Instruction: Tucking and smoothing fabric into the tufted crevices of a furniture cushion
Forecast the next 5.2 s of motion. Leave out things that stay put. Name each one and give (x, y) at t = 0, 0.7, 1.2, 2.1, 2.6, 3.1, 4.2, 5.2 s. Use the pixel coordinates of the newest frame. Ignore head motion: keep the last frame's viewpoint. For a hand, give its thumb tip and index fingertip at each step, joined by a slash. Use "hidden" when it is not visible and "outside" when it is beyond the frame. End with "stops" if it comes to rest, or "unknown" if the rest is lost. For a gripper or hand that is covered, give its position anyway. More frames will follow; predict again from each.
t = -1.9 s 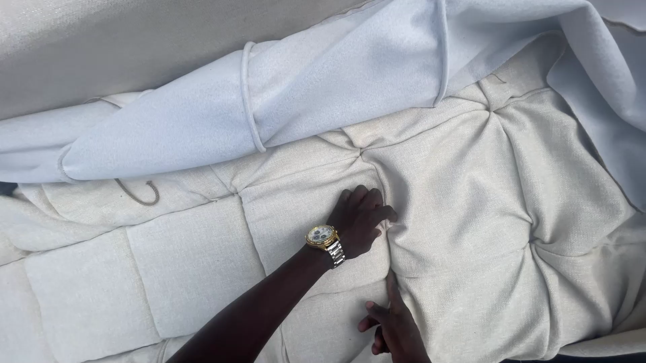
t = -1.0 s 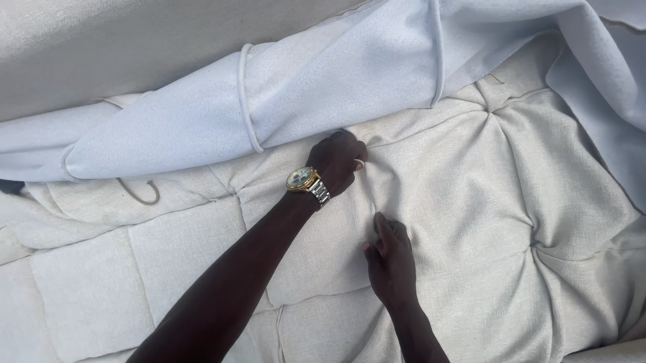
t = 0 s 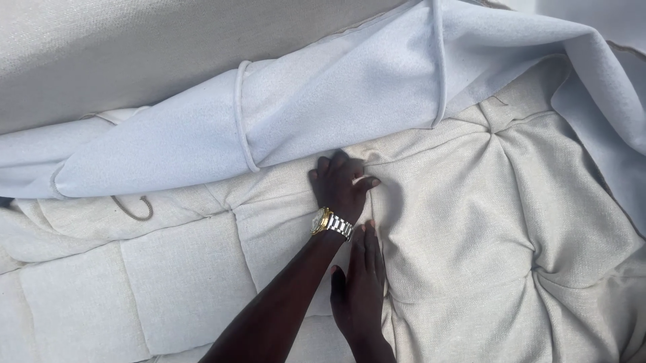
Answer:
cream upholstery fabric: (321, 260) (316, 259) (316, 261) (318, 247) stops
left hand: (380, 178)/(362, 179) (354, 197)/(370, 183) (344, 190)/(365, 175) (373, 167)/(355, 179) (373, 155)/(363, 170) (373, 153)/(367, 167) (373, 161)/(362, 167) (374, 154)/(361, 166)
right hand: (338, 270)/(361, 226) (342, 234)/(357, 223) (339, 230)/(363, 194) (354, 215)/(359, 168) (352, 286)/(381, 230) (350, 253)/(382, 208) (329, 228)/(354, 184) (343, 298)/(383, 267)

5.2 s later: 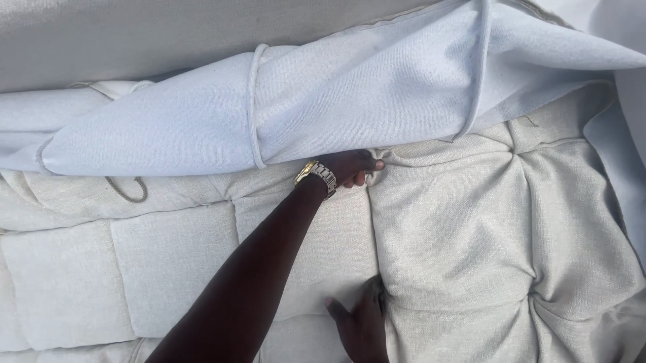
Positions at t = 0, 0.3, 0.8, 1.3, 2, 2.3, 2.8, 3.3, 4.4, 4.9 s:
cream upholstery fabric: (313, 252) (312, 251) (313, 250) (304, 259) (305, 253) (308, 246) (301, 261) (310, 261) (254, 275) (236, 275)
left hand: (384, 162)/(369, 173) (384, 163)/(373, 174) (369, 170)/(361, 178) (359, 178)/(342, 170) (356, 173)/(347, 176) (358, 155)/(350, 164) (353, 191)/(346, 182) (353, 172)/(351, 171) (259, 237)/(240, 213) (246, 230)/(232, 215)
right hand: (334, 303)/(376, 275) (342, 247)/(379, 205) (335, 220)/(355, 177) (366, 227)/(367, 188) (364, 227)/(361, 179) (370, 223)/(361, 190) (347, 264)/(358, 212) (361, 191)/(359, 193) (355, 204)/(348, 202) (262, 231)/(254, 210)

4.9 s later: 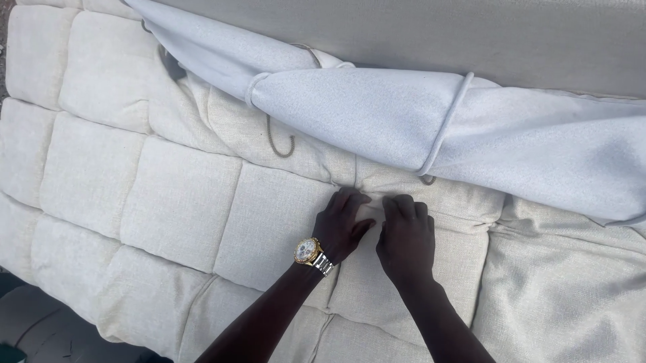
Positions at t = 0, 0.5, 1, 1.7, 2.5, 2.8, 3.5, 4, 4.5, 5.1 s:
cream upholstery fabric: (348, 257) (343, 248) (345, 256) (344, 253) (346, 251) (347, 247) (352, 248) (354, 258) (353, 254) (360, 250)
left hand: (378, 220)/(368, 201) (369, 214)/(373, 190) (365, 206)/(367, 199) (361, 214)/(368, 196) (359, 216)/(368, 194) (364, 208)/(369, 196) (400, 206)/(401, 200) (394, 235)/(420, 210) (405, 234)/(422, 214) (413, 229)/(426, 200)
right hand: (388, 228)/(388, 205) (381, 240)/(379, 193) (400, 189)/(397, 183) (371, 222)/(377, 197) (381, 230)/(376, 195) (372, 224)/(370, 206) (405, 212)/(400, 210) (464, 250)/(458, 212) (452, 202)/(445, 197) (428, 239)/(430, 201)

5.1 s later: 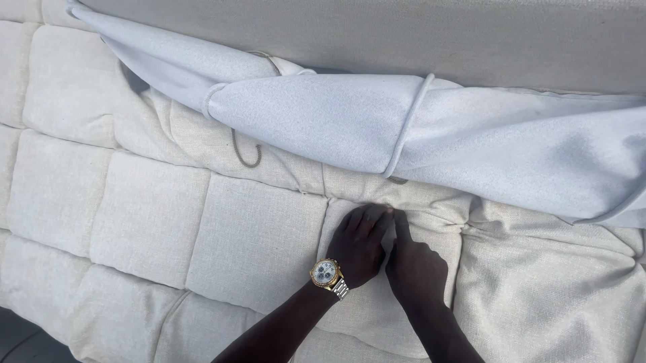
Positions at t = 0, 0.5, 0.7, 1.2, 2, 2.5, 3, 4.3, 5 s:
cream upholstery fabric: (328, 264) (319, 270) (315, 261) (321, 264) (343, 265) (343, 267) (351, 270) (357, 264) (341, 265)
left hand: (381, 241)/(392, 211) (364, 239)/(374, 215) (336, 217)/(335, 201) (319, 221)/(342, 200) (394, 244)/(407, 208) (377, 239)/(392, 218) (431, 201)/(428, 183) (432, 203)/(421, 203) (404, 209)/(397, 178)
right hand: (399, 250)/(400, 210) (389, 260)/(385, 223) (402, 256)/(395, 214) (454, 281)/(430, 222) (409, 237)/(413, 228) (438, 259)/(431, 220) (433, 233)/(436, 228) (455, 273)/(450, 246) (439, 257)/(448, 226)

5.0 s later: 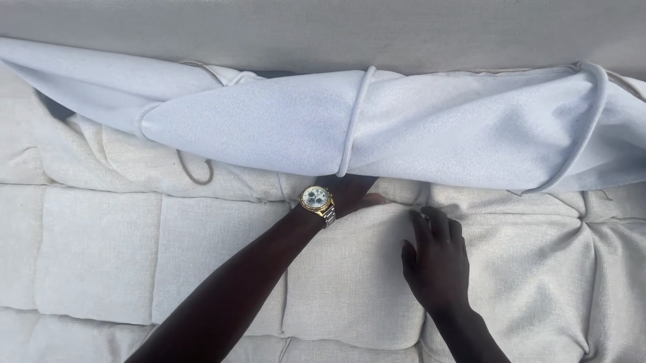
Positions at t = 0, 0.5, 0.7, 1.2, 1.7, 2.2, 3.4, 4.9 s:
cream upholstery fabric: (313, 268) (303, 270) (298, 267) (286, 263) (288, 268) (295, 269) (283, 272) (246, 263)
left hand: (369, 201)/(357, 171) (314, 197)/(305, 165) (274, 199)/(247, 159) (275, 197)/(248, 167) (277, 196)/(248, 165) (280, 197)/(248, 167) (279, 197)/(249, 161) (262, 229)/(241, 199)
right hand: (407, 244)/(411, 212) (303, 234)/(308, 215) (379, 224)/(380, 210) (328, 231)/(312, 207) (324, 229)/(315, 204) (404, 235)/(405, 209) (280, 210)/(282, 201) (280, 193)/(318, 174)

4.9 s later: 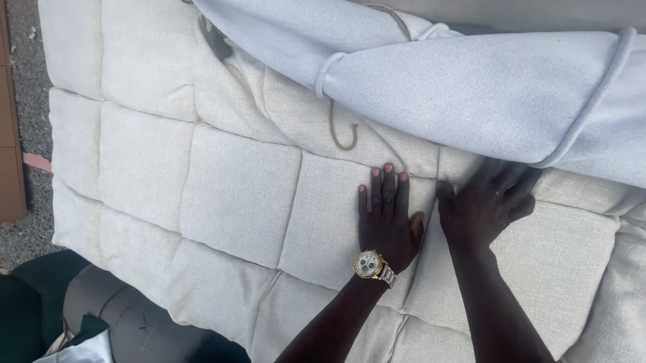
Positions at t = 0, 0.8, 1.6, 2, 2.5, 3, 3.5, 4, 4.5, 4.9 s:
cream upholstery fabric: (394, 242) (414, 264) (426, 296) (420, 285) (416, 274) (419, 287) (406, 274) (406, 268) (401, 264) (394, 274)
left hand: (421, 210)/(404, 174) (400, 256)/(423, 230) (426, 303)/(422, 270) outside/(420, 350) (405, 338)/(405, 317) outside outside (400, 362)/(385, 360) (404, 348)/(394, 344) (406, 349)/(409, 355)
right hand: (442, 174)/(495, 159) (413, 248)/(449, 225) (549, 339)/(612, 311) outside outside outside (428, 362)/(397, 339) (403, 354)/(396, 354) (410, 354)/(411, 357) outside/(390, 347)

